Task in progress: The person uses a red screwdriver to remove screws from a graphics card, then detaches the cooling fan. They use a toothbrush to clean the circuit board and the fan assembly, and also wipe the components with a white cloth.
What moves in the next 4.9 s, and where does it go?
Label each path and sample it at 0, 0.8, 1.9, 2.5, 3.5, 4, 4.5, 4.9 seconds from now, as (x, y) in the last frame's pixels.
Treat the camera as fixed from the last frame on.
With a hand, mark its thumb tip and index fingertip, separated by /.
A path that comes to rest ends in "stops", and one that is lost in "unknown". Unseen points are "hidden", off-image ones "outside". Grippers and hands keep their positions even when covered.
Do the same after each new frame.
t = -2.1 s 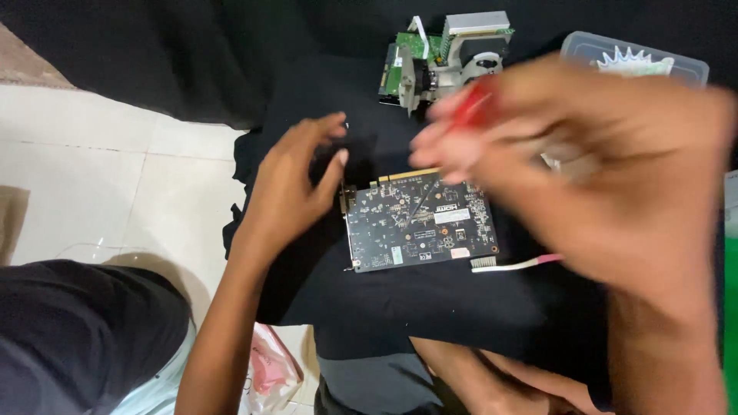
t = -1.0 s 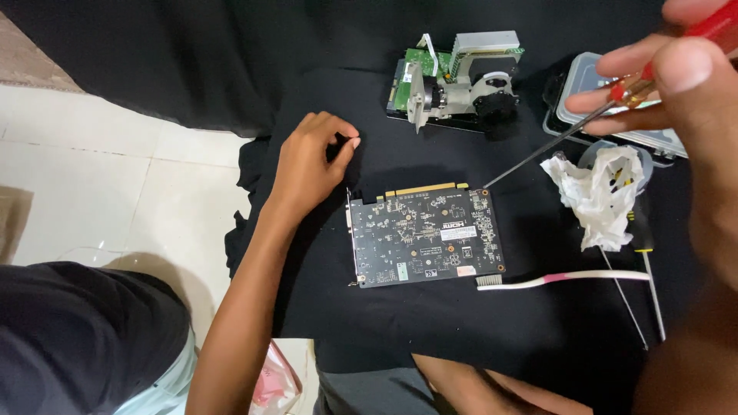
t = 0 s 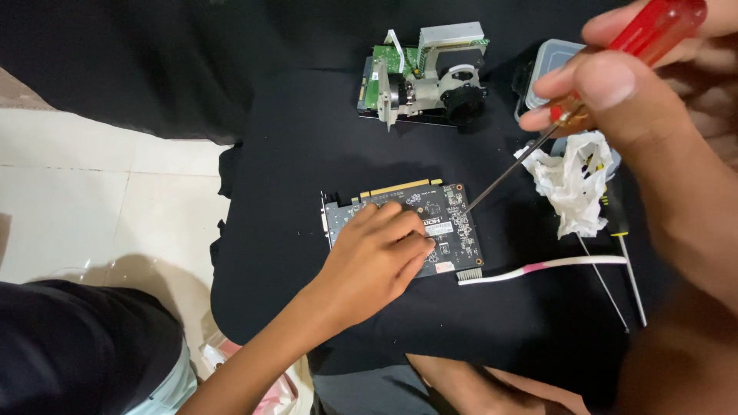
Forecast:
red-handled screwdriver: (531, 134) (472, 178) (468, 215) (441, 226) (468, 227) (461, 237) (463, 240) (474, 236)
left hand: (427, 246)/(422, 253) (418, 253)/(427, 248) (431, 256)/(432, 243) (424, 256)/(429, 239) (427, 253)/(452, 244) (437, 249)/(429, 259) (433, 259)/(451, 245) (438, 255)/(454, 243)

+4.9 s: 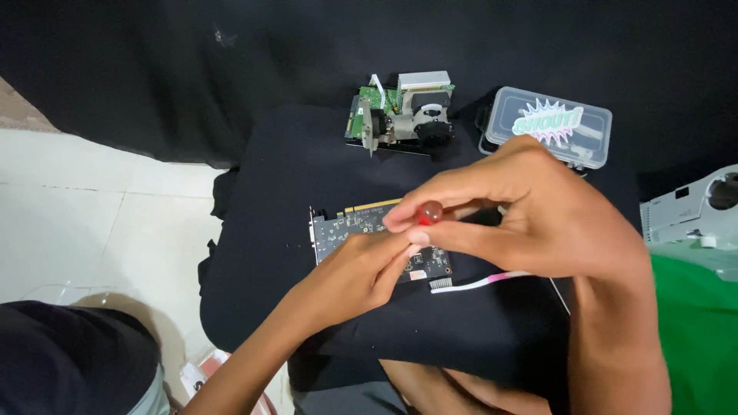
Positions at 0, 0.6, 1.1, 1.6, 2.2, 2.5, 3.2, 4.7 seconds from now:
red-handled screwdriver: (427, 220) (402, 226) (423, 179) (425, 143) (394, 168) (404, 174) (376, 161) (396, 163)
left hand: (410, 256)/(423, 246) (397, 261)/(389, 266) (397, 238)/(416, 203) (392, 218)/(401, 213) (396, 223)/(405, 220) (394, 221)/(405, 225) (393, 220)/(403, 217) (394, 216)/(415, 213)
right hand: (410, 240)/(388, 221) (407, 239)/(378, 225) (419, 180)/(411, 174) (430, 120)/(429, 116) (384, 168)/(397, 159) (364, 166)/(406, 178) (368, 194)/(356, 128) (373, 171)/(381, 152)

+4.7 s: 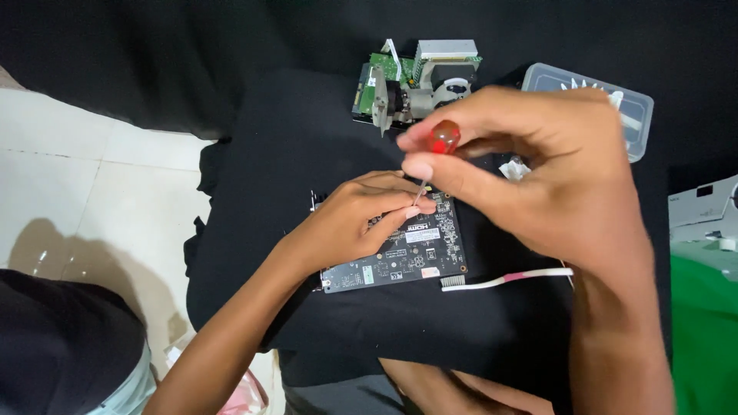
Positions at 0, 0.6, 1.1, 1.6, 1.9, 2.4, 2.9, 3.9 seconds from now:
red-handled screwdriver: (436, 154) (419, 141) (410, 143) (383, 152) (372, 156) (410, 177) (396, 176) (371, 204)
left hand: (413, 210)/(436, 208) (382, 215)/(388, 208) (380, 215)/(386, 211) (375, 218)/(382, 216) (373, 219)/(381, 216) (380, 254)/(390, 252) (380, 257)/(380, 254) (372, 255)/(380, 254)
right hand: (406, 163)/(418, 140) (414, 123)/(411, 116) (406, 129)/(404, 115) (383, 151)/(364, 102) (358, 161)/(361, 148) (409, 171)/(428, 118) (383, 182)/(403, 131) (362, 225)/(344, 202)

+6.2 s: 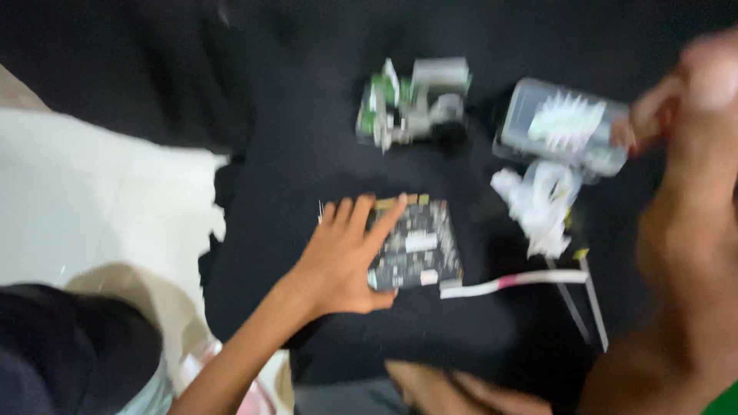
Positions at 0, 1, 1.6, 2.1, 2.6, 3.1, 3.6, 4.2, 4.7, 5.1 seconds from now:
graphics card: (394, 244) (425, 176) (428, 179) (427, 176) (433, 186) (429, 181) (418, 176) (422, 178) (427, 179) (428, 182)
red-handled screwdriver: hidden (475, 193) (449, 213) (432, 237) (438, 253) (446, 256) (488, 243) (475, 292) stops
crumpled white cloth: (537, 207) (537, 207) (537, 207) (537, 207) (537, 207) (537, 207) (537, 207) (531, 192) (387, 171) (399, 212)
left hand: (396, 302)/(404, 200) (403, 151)/(432, 158) (388, 136)/(443, 144) (387, 135)/(444, 148) (397, 144)/(448, 160) (391, 137)/(446, 150) (379, 123)/(455, 148) (386, 122)/(434, 131) (393, 133)/(445, 146) (395, 135)/(446, 166)
right hand: outside/(688, 89) (459, 176)/(474, 202) (480, 187)/(473, 160) (430, 246)/(442, 188) (438, 252)/(446, 179) (443, 247)/(442, 217) (510, 249)/(506, 221) (558, 209)/(562, 192) (407, 214)/(442, 164) (444, 233)/(436, 215)

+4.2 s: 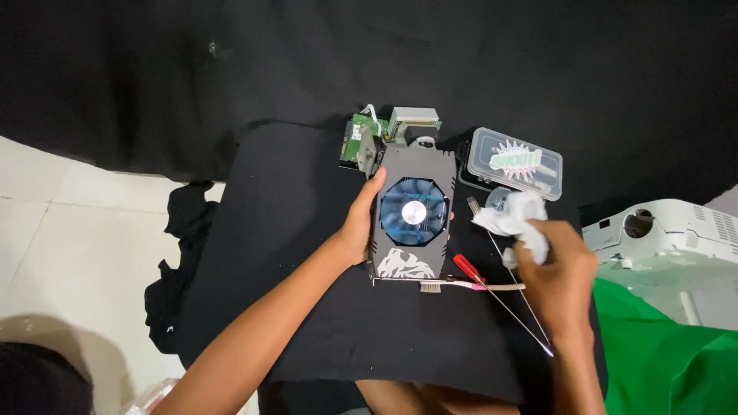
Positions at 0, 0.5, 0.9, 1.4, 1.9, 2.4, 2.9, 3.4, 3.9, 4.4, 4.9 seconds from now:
graphics card: (413, 214) (415, 216) (416, 218) (417, 215) (419, 215) (410, 219) (402, 222) (453, 262) (380, 279) (402, 248) (382, 226)
crumpled white cloth: (515, 222) (420, 202) (418, 238) (385, 265) (423, 260) (475, 278) (513, 204) stops
left hand: (385, 166)/(420, 176) (388, 176)/(427, 189) (389, 177)/(430, 205) (386, 179)/(396, 173) (386, 180)/(397, 172) (377, 169)/(408, 167) (358, 175)/(367, 165) (347, 147)/(371, 165) (329, 139)/(337, 143) (361, 143)/(390, 197) (365, 204)/(383, 188)
right hand: (519, 241)/(522, 227) (406, 244)/(432, 202) (433, 262)/(428, 246) (396, 288)/(399, 298) (426, 272)/(430, 285) (493, 265)/(489, 290) (413, 296)/(433, 264) (489, 330)/(485, 295) (423, 327)/(418, 303) (443, 312)/(451, 266) (441, 275)/(446, 232)

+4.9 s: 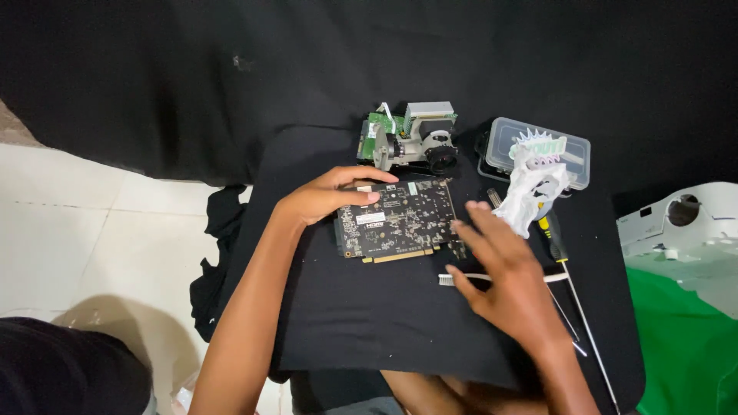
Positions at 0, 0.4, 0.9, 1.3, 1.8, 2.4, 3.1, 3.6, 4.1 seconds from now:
white and pink toothbrush: (496, 278) (496, 278) (496, 278) (496, 278) (509, 281) (465, 211) (467, 196) (533, 183) (528, 192)
right hand: (455, 266)/(457, 222) (500, 262)/(502, 256) (547, 261)/(557, 249) (526, 265)/(534, 257) (484, 280)/(486, 272) (496, 213)/(496, 199) (480, 213)/(467, 207) (492, 214)/(479, 209) (488, 234)/(474, 231)

